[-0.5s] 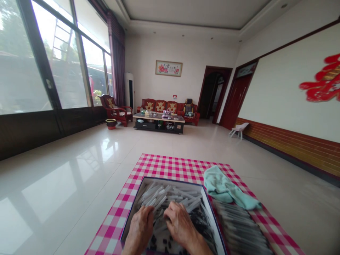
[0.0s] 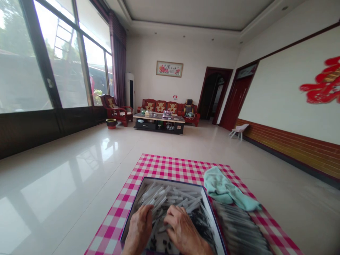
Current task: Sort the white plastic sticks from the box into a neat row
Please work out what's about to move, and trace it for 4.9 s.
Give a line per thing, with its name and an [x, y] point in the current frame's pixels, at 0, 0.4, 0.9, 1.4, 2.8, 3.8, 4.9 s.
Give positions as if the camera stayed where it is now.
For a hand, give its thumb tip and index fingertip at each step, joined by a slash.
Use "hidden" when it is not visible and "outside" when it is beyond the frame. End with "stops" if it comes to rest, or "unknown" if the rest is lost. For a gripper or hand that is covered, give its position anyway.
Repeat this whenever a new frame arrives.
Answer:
translucent white pen barrel: [158, 224] [169, 208] [158, 212] [161, 203] [160, 207] [160, 204] [160, 211]
left hand: [149, 211]/[154, 209] [154, 214]/[159, 216] [154, 200]/[158, 200] [158, 209]/[160, 205] [163, 215]/[166, 211] [160, 209]/[163, 206] [164, 213]/[165, 221]
right hand: [170, 227]/[164, 228] [172, 203]/[171, 202] [161, 221]/[161, 222] [173, 213]/[167, 214] [184, 189]/[185, 188] [170, 241]/[164, 240] [170, 211]/[167, 210]

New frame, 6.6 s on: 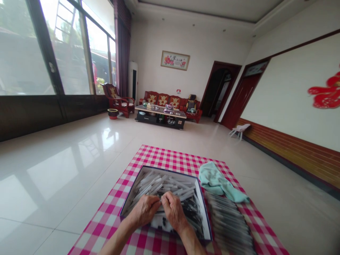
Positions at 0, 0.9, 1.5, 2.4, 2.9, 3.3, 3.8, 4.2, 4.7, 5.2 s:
left hand: [161, 201]/[156, 213] [162, 202]/[157, 213] [160, 201]/[156, 210] [159, 199]/[158, 206] [160, 200]/[159, 208] [159, 199]/[158, 207] [160, 200]/[158, 208] [160, 200]/[158, 209] [159, 200]/[159, 208] [159, 200]/[161, 203]

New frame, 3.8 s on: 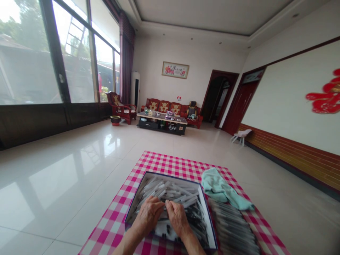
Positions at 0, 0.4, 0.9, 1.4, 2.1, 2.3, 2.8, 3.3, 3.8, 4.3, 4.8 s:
translucent white pen barrel: [162, 204] [162, 204] [162, 203] [162, 203] [152, 191] [146, 184] [152, 187] [149, 185] [159, 198] [162, 200] [164, 203]
left hand: [164, 206]/[162, 215] [164, 206]/[162, 216] [163, 206]/[163, 215] [163, 206]/[165, 209] [156, 193]/[158, 193] [151, 190]/[151, 186] [152, 191]/[153, 192] [149, 191]/[149, 187] [159, 200]/[162, 199] [160, 204]/[163, 200] [161, 205]/[164, 207]
right hand: [168, 200]/[168, 213] [168, 201]/[168, 214] [167, 200]/[168, 212] [169, 199]/[169, 212] [161, 205]/[159, 210] [177, 196]/[172, 195] [167, 211]/[163, 214] [176, 200]/[170, 198] [174, 201]/[170, 199] [178, 199]/[173, 196] [176, 202]/[171, 201]

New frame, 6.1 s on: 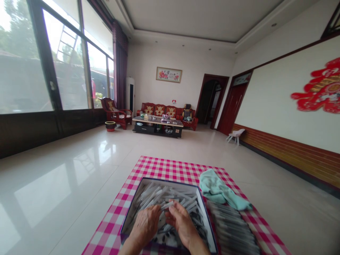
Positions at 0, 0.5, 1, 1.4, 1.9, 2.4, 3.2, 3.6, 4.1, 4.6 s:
translucent white pen barrel: [166, 206] [185, 197] [227, 206] [227, 209] hidden hidden hidden hidden hidden hidden
translucent white pen barrel: hidden hidden hidden hidden hidden hidden [171, 207] [164, 209] [162, 208] [161, 206]
left hand: [158, 210]/[161, 211] [161, 212]/[159, 192] [158, 212]/[162, 196] [157, 210]/[161, 199] [154, 210]/[157, 213] [160, 212]/[161, 201] [160, 210]/[162, 209] [162, 215]/[168, 209] [160, 210]/[161, 214] [160, 211]/[163, 211]
right hand: [170, 206]/[168, 202] [182, 195]/[179, 195] [226, 207]/[219, 205] [227, 212]/[219, 208] [189, 204]/[185, 205] [180, 203]/[176, 203] [183, 204]/[180, 202] [166, 210]/[165, 210] [187, 220]/[183, 222] [184, 199]/[183, 201]

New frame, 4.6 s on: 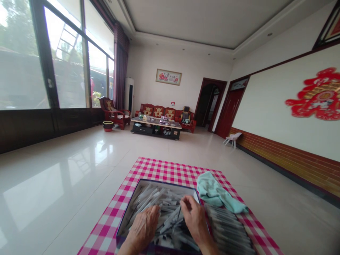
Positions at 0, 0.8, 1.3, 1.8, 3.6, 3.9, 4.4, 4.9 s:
translucent white pen barrel: [158, 208] [160, 211] [159, 210] [160, 207] [159, 211] [160, 212] [158, 214] [159, 216]
thin pen refill: [178, 212] [169, 207] [164, 208] hidden hidden hidden hidden hidden
left hand: [157, 214]/[161, 214] [159, 214]/[162, 215] [158, 214]/[162, 214] [156, 214]/[162, 206] [157, 216]/[160, 220] [158, 214]/[160, 218] [157, 215]/[158, 221] [158, 216]/[157, 223]
right hand: [182, 202]/[181, 204] [179, 197]/[180, 196] [172, 202]/[170, 202] unknown

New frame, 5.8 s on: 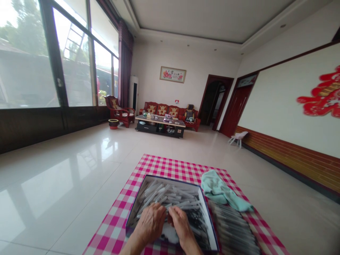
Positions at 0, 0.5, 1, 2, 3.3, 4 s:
translucent white pen barrel: [166, 210] [167, 210] [167, 209] [162, 194] [155, 196] [150, 190]
left hand: [164, 212]/[164, 218] [163, 213]/[164, 219] [163, 213]/[164, 219] [162, 199]/[164, 199] [154, 200]/[156, 200] [150, 196]/[152, 198]

